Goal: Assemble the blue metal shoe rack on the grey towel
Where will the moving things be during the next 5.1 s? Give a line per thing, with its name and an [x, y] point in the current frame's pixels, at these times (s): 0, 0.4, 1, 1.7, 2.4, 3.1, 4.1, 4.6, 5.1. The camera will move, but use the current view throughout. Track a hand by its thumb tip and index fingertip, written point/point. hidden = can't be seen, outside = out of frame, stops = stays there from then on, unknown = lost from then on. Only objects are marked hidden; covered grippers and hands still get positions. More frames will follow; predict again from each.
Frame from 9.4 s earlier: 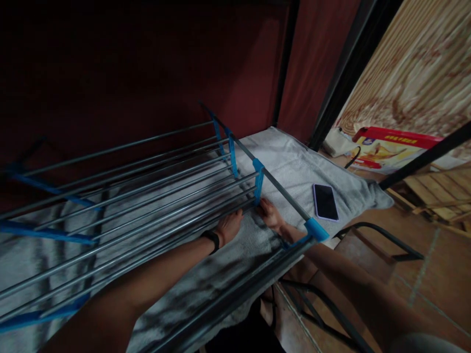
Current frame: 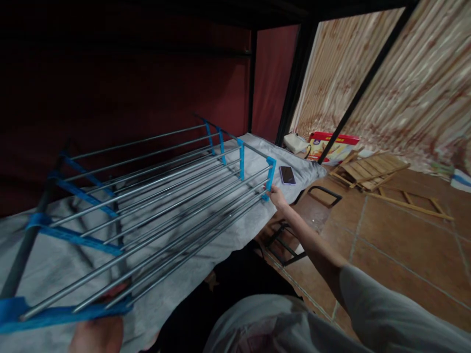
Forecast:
blue metal shoe rack: [169, 201] [187, 198] [177, 202] [182, 198] [178, 196] stops
right hand: [265, 191]/[264, 187] [266, 194]/[266, 189] [266, 199]/[264, 196] [265, 200]/[265, 198] [267, 200]/[264, 199] [268, 202]/[265, 201] stops

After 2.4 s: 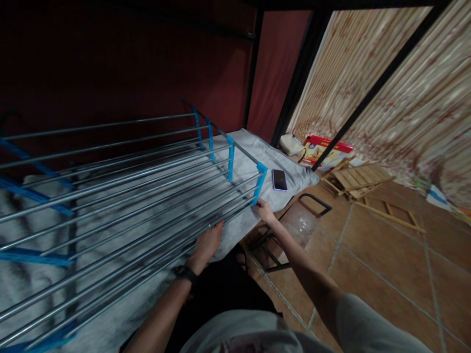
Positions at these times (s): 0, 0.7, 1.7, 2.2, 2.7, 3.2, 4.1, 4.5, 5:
blue metal shoe rack: [151, 198] [150, 198] [149, 199] [150, 200] [149, 201] [149, 201] [152, 197] [152, 202] [170, 196]
left hand: [221, 229]/[223, 222] [220, 231]/[224, 224] [219, 233]/[222, 226] [219, 233]/[222, 228] [218, 233]/[222, 228] [219, 233]/[222, 228] [205, 244]/[207, 240] [209, 245]/[208, 241] [193, 258]/[192, 258]
right hand: [254, 208]/[252, 205] [256, 209]/[252, 207] [255, 210]/[251, 208] [255, 211]/[250, 209] [255, 212]/[249, 209] [255, 213]/[248, 209] [254, 212]/[253, 211] [253, 213]/[254, 212] [255, 213]/[259, 214]

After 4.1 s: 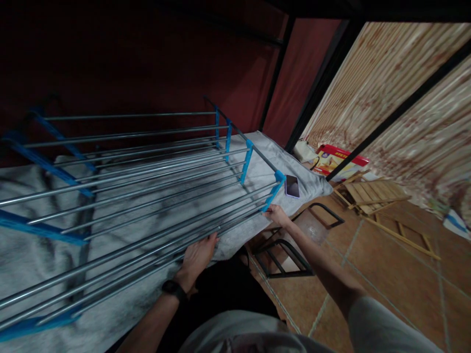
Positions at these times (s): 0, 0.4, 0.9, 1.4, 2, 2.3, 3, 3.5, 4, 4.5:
blue metal shoe rack: [169, 189] [168, 193] [185, 190] [187, 191] [185, 191] [185, 191] [183, 191] [185, 190] stops
left hand: [215, 241]/[216, 238] [219, 243]/[218, 238] [203, 254]/[201, 253] [204, 253]/[202, 251] [198, 259]/[195, 255] [195, 258]/[192, 258] [195, 258]/[193, 257] [184, 265]/[180, 262] [174, 269]/[171, 269] [174, 269]/[171, 269]

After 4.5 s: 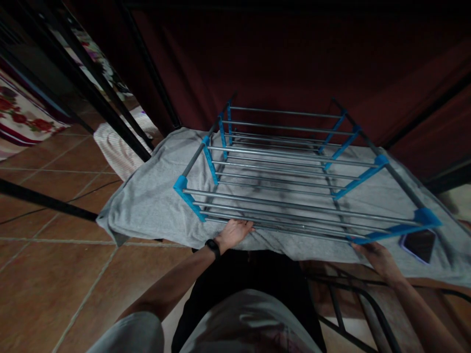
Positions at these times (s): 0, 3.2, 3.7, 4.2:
blue metal shoe rack: [282, 176] [272, 175] [269, 174] [268, 175]
left hand: [252, 230]/[249, 228] [208, 222]/[203, 219] unknown

